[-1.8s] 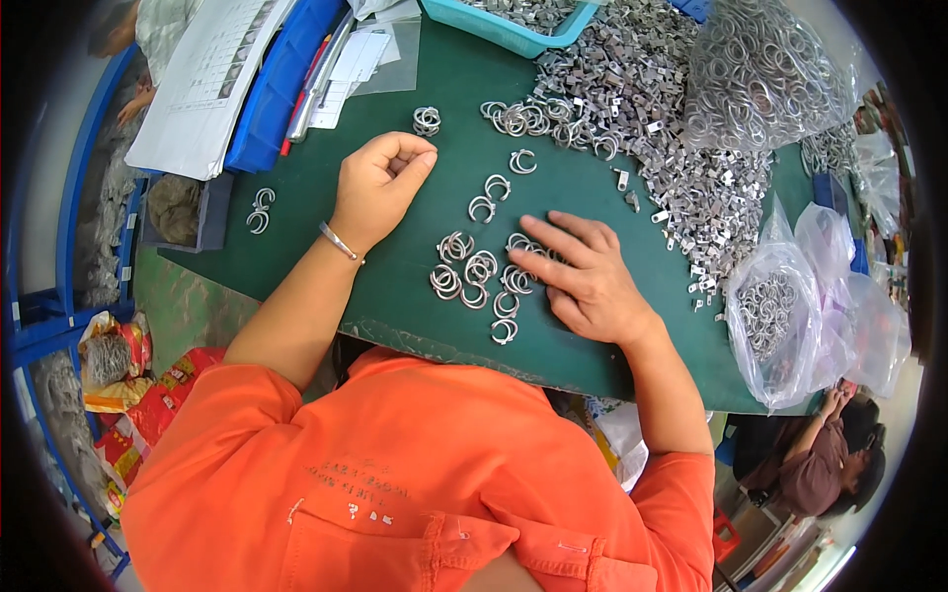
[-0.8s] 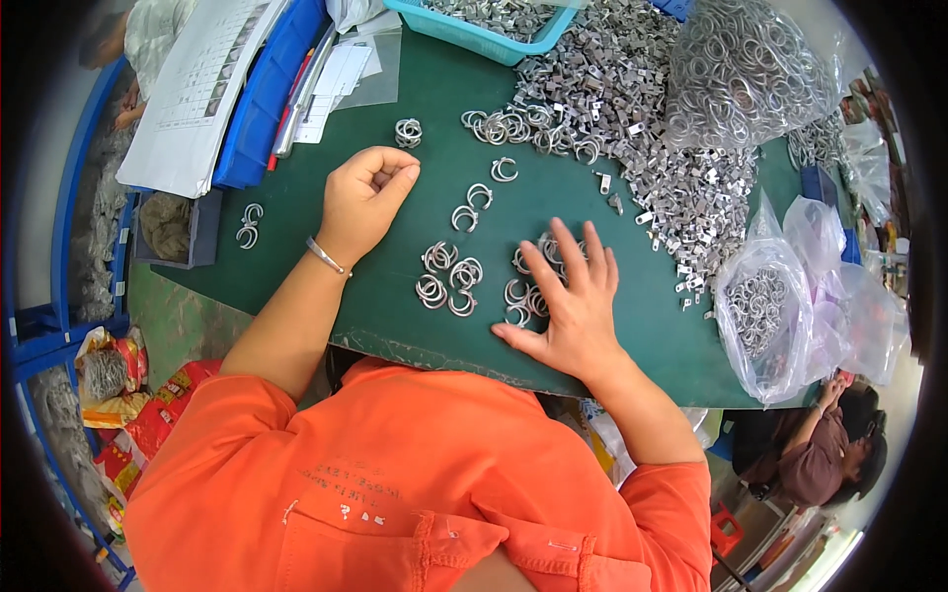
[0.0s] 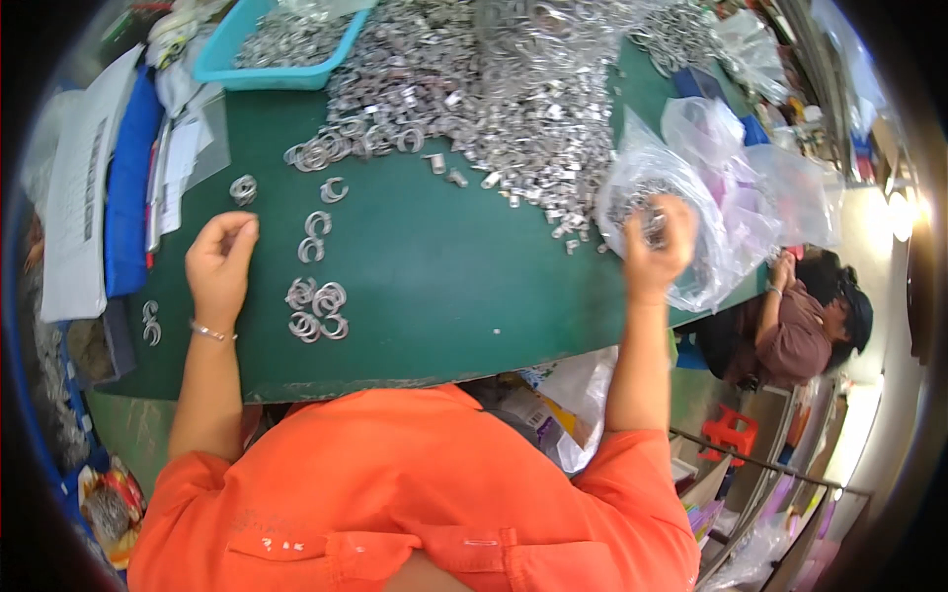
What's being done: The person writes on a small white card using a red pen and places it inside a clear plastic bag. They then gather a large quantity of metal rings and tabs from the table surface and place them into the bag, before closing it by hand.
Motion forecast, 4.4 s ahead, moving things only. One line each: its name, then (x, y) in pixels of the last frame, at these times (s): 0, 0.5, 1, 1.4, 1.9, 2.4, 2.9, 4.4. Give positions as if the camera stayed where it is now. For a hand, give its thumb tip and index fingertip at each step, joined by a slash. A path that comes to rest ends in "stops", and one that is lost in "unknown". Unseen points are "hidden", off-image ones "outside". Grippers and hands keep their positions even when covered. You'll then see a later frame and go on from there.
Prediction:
bunch of open metal rings: (317, 309) (317, 309) (323, 307) (342, 302) (357, 298) (351, 303) (364, 294) (420, 304)
small clump of metal rings: (243, 189) (243, 189) (243, 189) (243, 189) (243, 189) (243, 189) (243, 189) (296, 248)
left hand: (252, 226)/(253, 219) (270, 217)/(269, 214) (274, 214)/(274, 209) (273, 215)/(273, 210) (273, 210)/(272, 206) (273, 210)/(273, 206) (274, 207)/(273, 205) (296, 243)/(298, 231)
right hand: (629, 215)/(644, 199) (355, 252)/(325, 241) (362, 295)/(353, 278) (396, 262)/(391, 255) (391, 230)/(353, 215) (384, 316)/(368, 296) (367, 284)/(354, 277) (359, 233)/(355, 219)

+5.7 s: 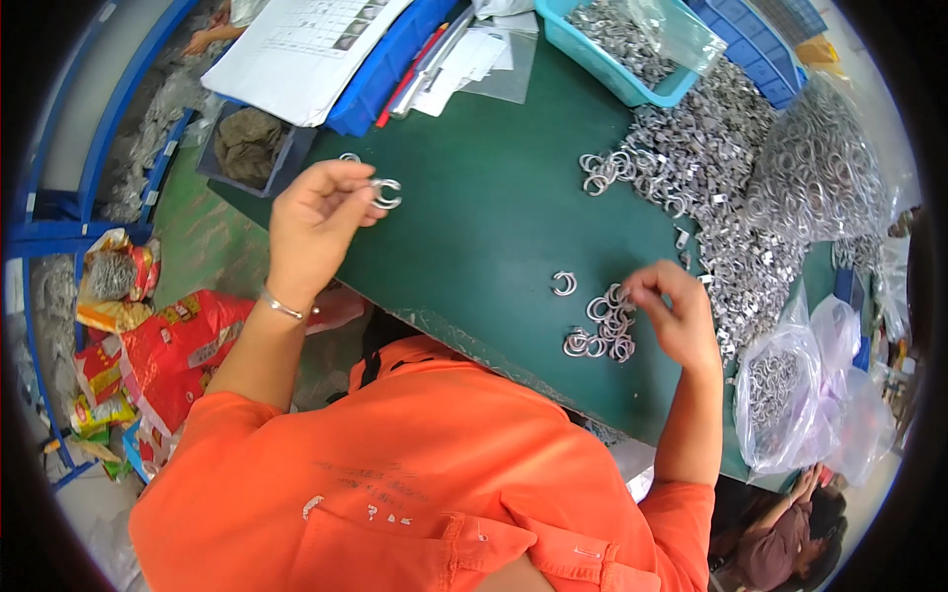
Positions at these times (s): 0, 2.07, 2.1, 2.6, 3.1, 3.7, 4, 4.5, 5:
tangled pile of metal rings: (613, 169) (622, 208) (609, 227) (592, 255) (572, 241) (553, 240) (553, 240) (577, 253) (584, 251)
left hand: (371, 191)/(376, 177) (580, 238)/(592, 221) (572, 249)/(585, 223) (583, 239)/(594, 225) (566, 190)/(576, 178) (528, 194)/(537, 188) (569, 276)/(585, 249) (565, 244)/(573, 236) (566, 238)/(567, 234)
right hand: (640, 291)/(636, 287) (612, 243)/(622, 207) (601, 263)/(606, 227) (672, 266)/(677, 254) (623, 247)/(621, 224) (669, 278)/(661, 258) (617, 288)/(622, 274) (612, 272)/(624, 251) (649, 281)/(649, 272)

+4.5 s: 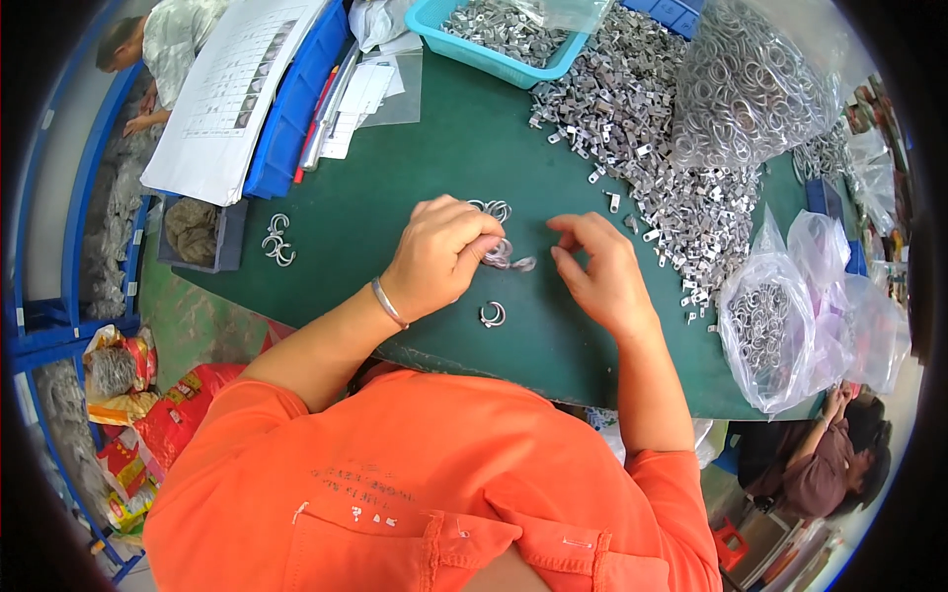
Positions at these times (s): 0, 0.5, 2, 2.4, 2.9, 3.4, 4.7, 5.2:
tangled pile of metal rings: (499, 249) (487, 249) (487, 249) (487, 249) (467, 252) (465, 248) (482, 221) (528, 295)
left hand: (493, 242)/(496, 233) (492, 236)/(490, 232) (397, 196)/(401, 189) (403, 191)/(407, 184) (407, 192)/(411, 185) (407, 192)/(411, 186) (474, 229)/(486, 201) (439, 183)/(438, 181)
right hand: (550, 256)/(557, 232) (590, 255)/(587, 245) (608, 324)/(610, 304) (579, 290)/(578, 268) (505, 287)/(501, 267) (510, 281)/(495, 257) (521, 236)/(514, 220) (553, 239)/(553, 227)

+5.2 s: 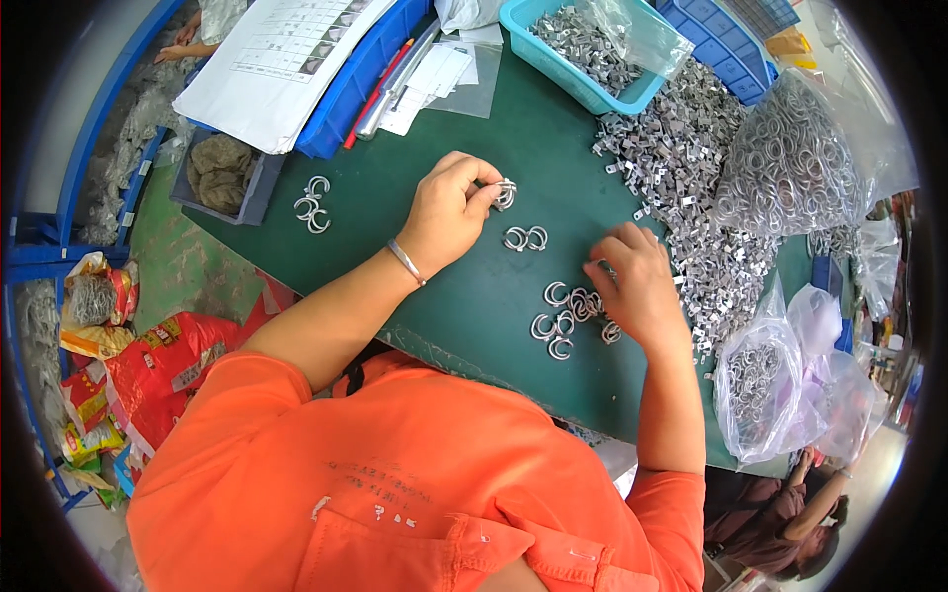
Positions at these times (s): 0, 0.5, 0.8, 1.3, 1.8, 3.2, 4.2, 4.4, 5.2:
red pen: (378, 93) (378, 93) (378, 93) (378, 93) (378, 93) (388, 91) (580, 266) (572, 323) (540, 351)
small white card: hidden hidden hidden hidden hidden (448, 247) (470, 287) stops
left hand: (496, 185)/(495, 182) (483, 170)/(490, 163) (491, 179)/(496, 168) (477, 177)/(483, 165) (472, 192)/(481, 178) (432, 256)/(433, 242) (407, 329)/(457, 308) (405, 326)/(454, 312) (418, 332)/(448, 322)
right hand: (592, 265)/(595, 255) (552, 256)/(555, 237) (507, 216)/(513, 170) (549, 202)/(543, 193) (548, 179)/(529, 164) (388, 138)/(376, 126) (582, 260)/(598, 245) (532, 294)/(538, 285) (481, 299)/(498, 315)

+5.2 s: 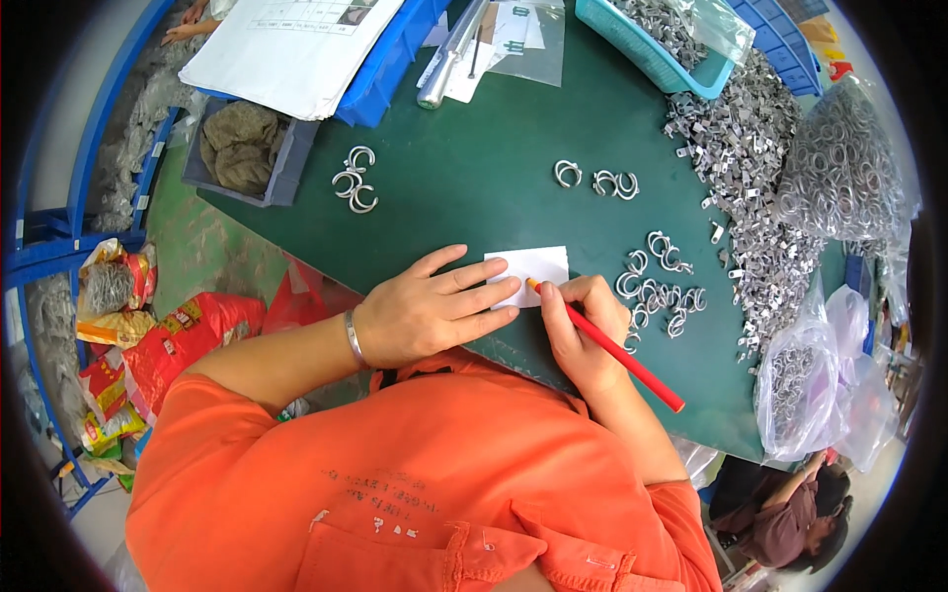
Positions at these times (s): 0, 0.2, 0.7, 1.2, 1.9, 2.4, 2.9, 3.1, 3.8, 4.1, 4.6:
red pen: (607, 345) (615, 344) (617, 345) (623, 340) (615, 345) (627, 338) (593, 321) (468, 263) (612, 345) (607, 350) (543, 273)
small white card: (526, 275) (527, 273) (527, 273) (528, 274) (526, 274) (531, 275) (502, 278) (550, 260) (522, 276) (523, 275) (509, 276)
right hand: (545, 286)/(564, 304) (546, 286)/(567, 306) (545, 279)/(568, 304) (553, 277)/(572, 303) (549, 278)/(569, 301) (561, 277)/(577, 297) (515, 257)/(522, 253) (419, 216)/(411, 201) (549, 284)/(563, 300) (542, 283)/(561, 302) (524, 207)/(528, 179)

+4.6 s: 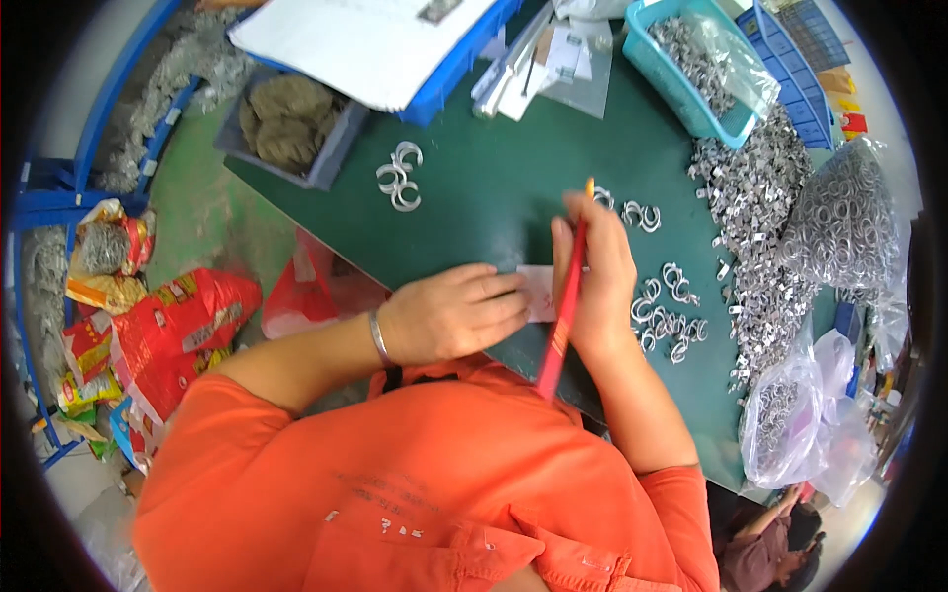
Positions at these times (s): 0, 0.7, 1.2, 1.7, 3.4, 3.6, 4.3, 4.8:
red pen: (567, 293) (541, 198) (541, 198) (541, 198) (541, 198) (541, 198) (567, 202) (467, 80)
small white card: (539, 292) (558, 296) (564, 299) (564, 299) (564, 299) (564, 301) (562, 309) (522, 307)
tangled pile of metal rings: (668, 314) (668, 314) (693, 292) hidden hidden hidden hidden hidden
small set of C-shaped metal rings: (400, 176) (400, 176) (400, 176) (400, 176) (396, 197) (730, 357) hidden hidden
left hand: (493, 326)/(521, 311) (487, 349)/(518, 310) (680, 313)/(678, 243) (666, 256)/(654, 236) (409, 203)/(412, 187) (716, 365)/(729, 351) (544, 206)/(535, 178) (440, 121)/(454, 96)
right hand: (559, 228)/(568, 203) (616, 229)/(625, 222) (606, 344)/(679, 273) (637, 295)/(657, 277) (690, 298)/(701, 293) (785, 430)/(795, 424) (583, 314)/(590, 287) (545, 295)/(542, 284)

